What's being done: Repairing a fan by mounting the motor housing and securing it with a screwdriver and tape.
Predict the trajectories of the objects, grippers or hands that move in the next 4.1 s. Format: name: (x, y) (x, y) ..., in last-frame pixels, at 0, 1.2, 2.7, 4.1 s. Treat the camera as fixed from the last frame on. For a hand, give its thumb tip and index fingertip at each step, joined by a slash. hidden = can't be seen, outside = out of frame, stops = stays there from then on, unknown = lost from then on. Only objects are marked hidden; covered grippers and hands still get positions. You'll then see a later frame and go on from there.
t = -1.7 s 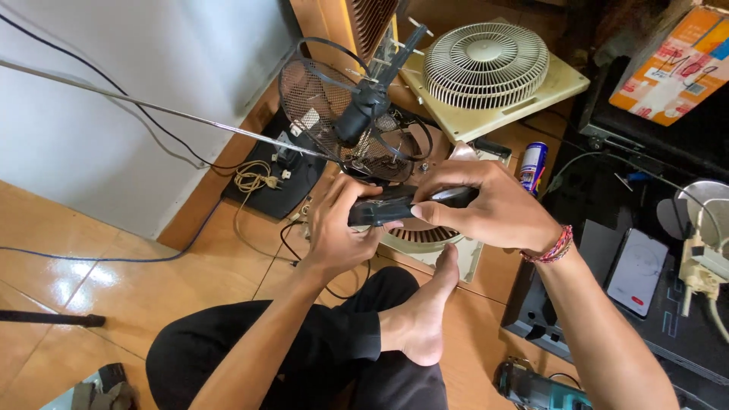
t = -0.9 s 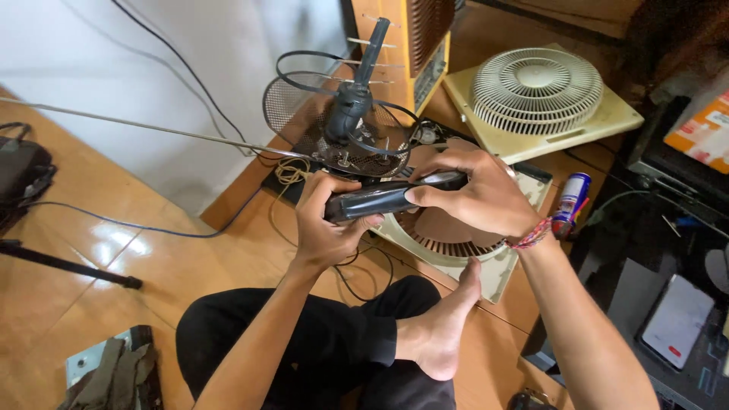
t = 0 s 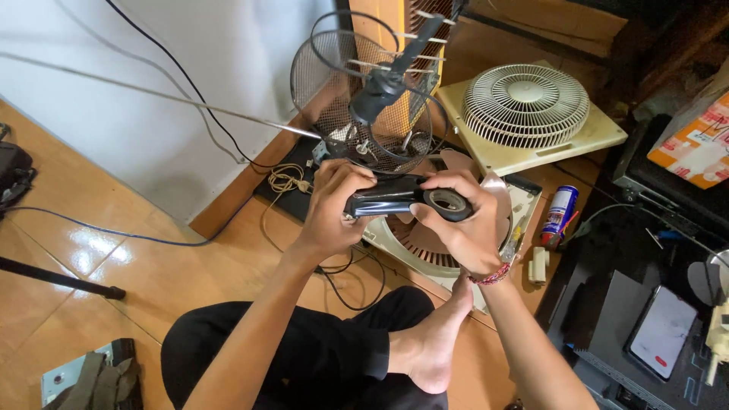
black indoor TV antenna with mesh dish: (370, 142) (369, 177) (344, 202) (337, 218)
roll of black tape: (448, 204) (433, 219) (389, 229) (383, 233)
left hand: (386, 204)/(376, 188) (390, 227)/(386, 207) (355, 249)/(346, 233) (351, 258)/(339, 238)
right hand: (414, 209)/(424, 187) (404, 227)/(411, 211) (371, 243)/(379, 228) (366, 246)/(382, 236)

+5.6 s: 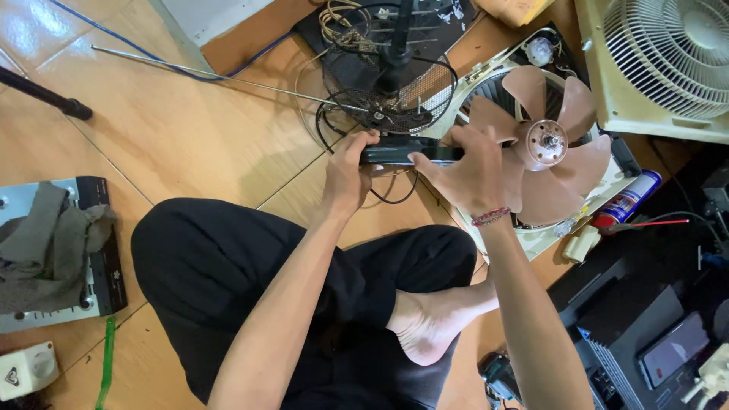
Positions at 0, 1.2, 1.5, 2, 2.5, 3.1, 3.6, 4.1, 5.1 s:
black indoor TV antenna with mesh dish: (390, 108) (391, 112) (391, 112) (388, 112) (386, 111) (381, 118) stops
roll of black tape: (451, 153) (491, 158) (490, 152) (479, 159) stops
left hand: (377, 164)/(379, 139) (378, 166)/(379, 142) (376, 166)/(378, 142) (374, 167)/(399, 145) (423, 173)/(418, 146) (435, 174)/(439, 154) (434, 176)/(436, 154) (434, 175)/(436, 155) (361, 179)/(393, 138)
right hand: (416, 158)/(441, 161) (462, 155)/(490, 167) (465, 151)/(489, 162) (452, 159)/(475, 174) (450, 160)/(473, 173) (450, 161)/(476, 174) (453, 166)/(477, 173) (455, 162)/(474, 171) (451, 166)/(456, 155)

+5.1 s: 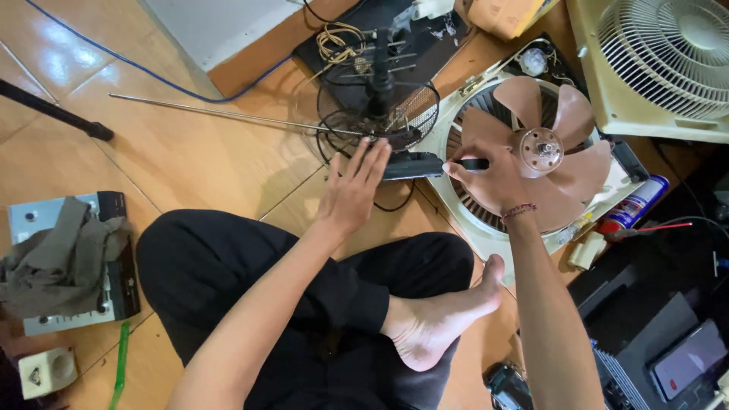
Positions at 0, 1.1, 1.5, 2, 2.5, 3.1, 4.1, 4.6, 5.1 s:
black indoor TV antenna with mesh dish: (380, 125) (379, 124) (379, 123) (381, 132) (448, 132) (616, 146) (539, 92) (439, 105) (425, 103)
roll of black tape: (472, 164) (470, 168) (469, 169) (462, 178) (549, 196) outside (533, 166) (415, 177) (390, 167)
left hand: (361, 185)/(390, 146) (400, 203)/(437, 165) (412, 192)/(442, 154) (414, 194)/(424, 175) (488, 211)/(498, 191) (582, 279)/(691, 252) (492, 180)/(500, 140) (406, 186)/(404, 164) (380, 181)/(378, 160)
right hand: (447, 171)/(451, 160) (446, 170)/(453, 163) (444, 169)/(453, 163) (440, 189)/(444, 177) (510, 209)/(543, 205) (680, 254)/outside (487, 157)/(519, 162) (387, 167)/(407, 170) (363, 160)/(384, 162)

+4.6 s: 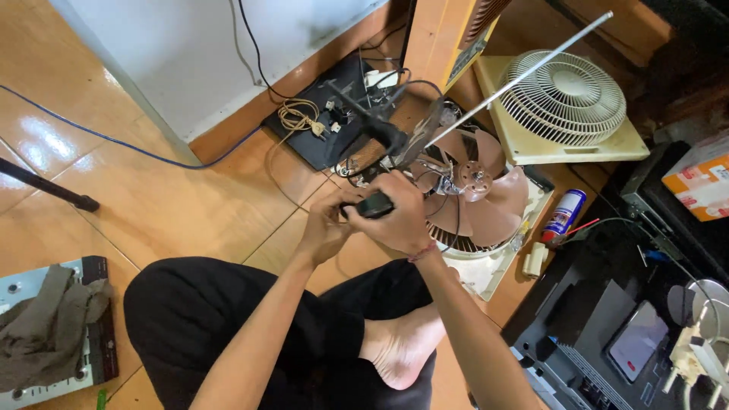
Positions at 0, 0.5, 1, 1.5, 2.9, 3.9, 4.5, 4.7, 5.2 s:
black indoor TV antenna with mesh dish: (387, 154) (377, 154) (369, 145) (369, 150) (369, 162) (371, 161) (372, 162) stops
roll of black tape: (375, 205) (355, 203) (344, 191) (361, 203) (419, 213) (416, 215) (414, 217) (411, 216) (402, 215)
left hand: (372, 219)/(367, 201) (350, 218)/(346, 201) (345, 207)/(335, 190) (351, 206)/(348, 191) (361, 214)/(355, 194) (362, 214)/(352, 194) (362, 216)/(353, 197) (362, 217)/(353, 197) (359, 222)/(351, 201)
right hand: (353, 200)/(368, 200) (334, 200)/(351, 200) (321, 195)/(339, 186) (339, 206)/(357, 207) (395, 212)/(416, 218) (394, 215)/(414, 221) (392, 215)/(410, 222) (389, 212)/(408, 218) (386, 216)/(384, 203)

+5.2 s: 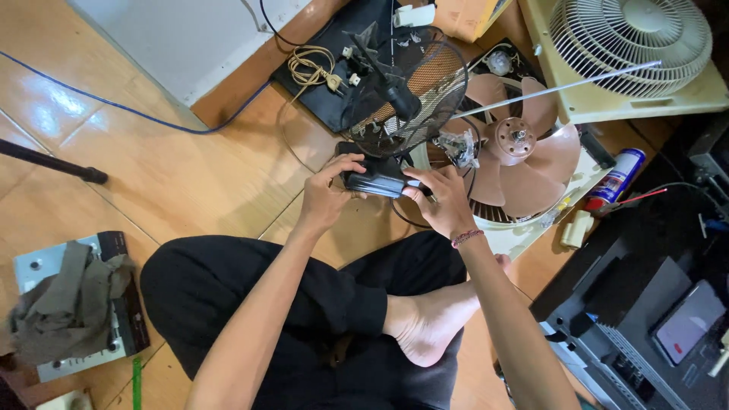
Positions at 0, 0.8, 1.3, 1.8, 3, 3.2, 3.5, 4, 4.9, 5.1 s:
black indoor TV antenna with mesh dish: (393, 131) (380, 125) (381, 124) (380, 121) (360, 139) (356, 140) (356, 140) (362, 142) stops
roll of black tape: (423, 188) (410, 188) (412, 187) (408, 184) (394, 179) (393, 172) (410, 155) (422, 161) (415, 160) (411, 160)
left hand: (374, 196)/(366, 172) (370, 189)/(337, 162) (337, 180)/(342, 161) (339, 167)/(334, 165) (366, 191)/(356, 159) (366, 191)/(351, 158) (368, 195)/(354, 164) (375, 194)/(357, 167) stops
right hand: (405, 189)/(403, 173) (390, 186)/(389, 168) (393, 183)/(395, 165) (392, 181)/(394, 164) (375, 180)/(373, 176) (371, 173)/(374, 173) (392, 165)/(403, 158) (403, 169)/(417, 165) (398, 172)/(411, 165) (396, 173)/(408, 166)

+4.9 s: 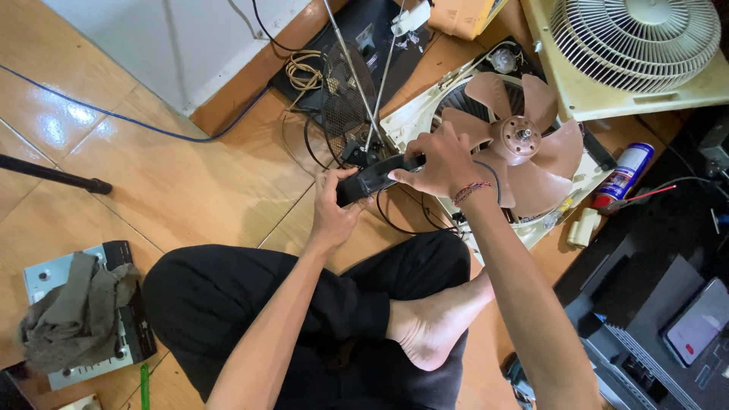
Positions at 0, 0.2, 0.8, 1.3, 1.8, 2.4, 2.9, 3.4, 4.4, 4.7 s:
black indoor TV antenna with mesh dish: (362, 148) (363, 148) (363, 143) (366, 141) (366, 144) (341, 147) (333, 152) (338, 144) hidden hidden
roll of black tape: (415, 162) (411, 162) (412, 167) (415, 164) (410, 169) (382, 188) (380, 189) (366, 195) hidden hidden
left hand: (376, 200)/(356, 173) (375, 199)/(356, 174) (384, 173)/(358, 171) (387, 174)/(358, 171) (387, 176)/(355, 173) (365, 181)/(338, 182) (363, 181)/(337, 179) (357, 186)/(337, 179) outside outside
right hand: (398, 175)/(411, 167) (396, 176)/(408, 169) (396, 176)/(409, 171) (398, 178)/(408, 166) (400, 181)/(403, 150) (385, 196)/(368, 166) (382, 212)/(357, 168) (366, 204)/(337, 172) outside outside

